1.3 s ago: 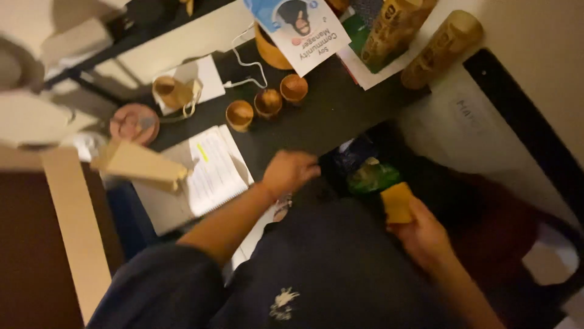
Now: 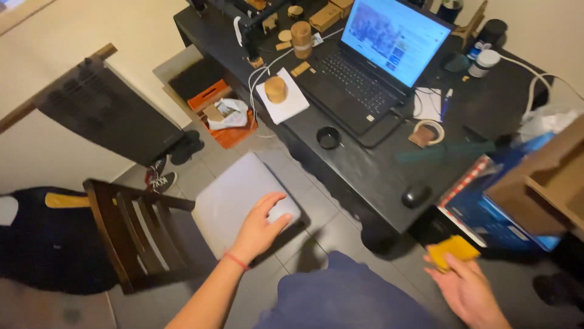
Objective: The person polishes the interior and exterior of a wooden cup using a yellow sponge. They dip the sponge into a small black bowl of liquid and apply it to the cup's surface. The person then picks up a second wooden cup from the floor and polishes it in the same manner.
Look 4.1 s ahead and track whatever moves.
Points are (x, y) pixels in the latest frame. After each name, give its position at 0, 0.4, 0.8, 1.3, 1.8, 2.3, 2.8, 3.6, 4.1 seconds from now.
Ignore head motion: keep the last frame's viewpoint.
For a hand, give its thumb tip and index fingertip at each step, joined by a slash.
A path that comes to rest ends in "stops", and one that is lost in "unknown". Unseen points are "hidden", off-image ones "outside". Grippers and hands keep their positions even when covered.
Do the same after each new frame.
yellow sponge: (453, 251) (442, 184) (404, 148) (306, 98) (294, 95) (294, 93) (288, 90) (288, 90) (304, 101)
left hand: (289, 215)/(287, 197) (285, 165)/(285, 150) (255, 99)/(264, 88) (252, 71)/(261, 68) (262, 88)/(275, 77) (272, 93)/(278, 65) (246, 74)/(255, 73) (260, 88)/(263, 68) (272, 95)/(277, 65)
right hand: (446, 257)/(442, 244) (447, 188)/(445, 177) (402, 155)/(413, 146) (298, 102)/(313, 101) (290, 98)/(300, 93) (291, 99)/(300, 91) (285, 85)/(291, 77) (279, 101)/(283, 91) (301, 112)/(313, 94)

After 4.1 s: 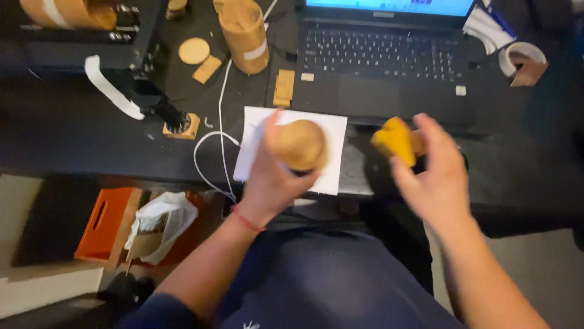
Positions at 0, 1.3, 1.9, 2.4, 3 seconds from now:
yellow sponge: (395, 141) (523, 200) (540, 200) (552, 187) (552, 187)
round wooden cup with dark logo: (300, 146) (453, 164) (484, 155) stops
white paper towel: (291, 150) (291, 150) (291, 150) (328, 155) (344, 162)
left hand: (322, 174)/(281, 110) (457, 191)/(462, 122) (355, 194)/(362, 162) (332, 189)/(338, 186) (344, 170)/(352, 141)
right hand: (396, 162)/(418, 116) (531, 204)/(527, 178) (552, 207)/(558, 199) (478, 195)/(473, 185) (344, 177)/(338, 151)

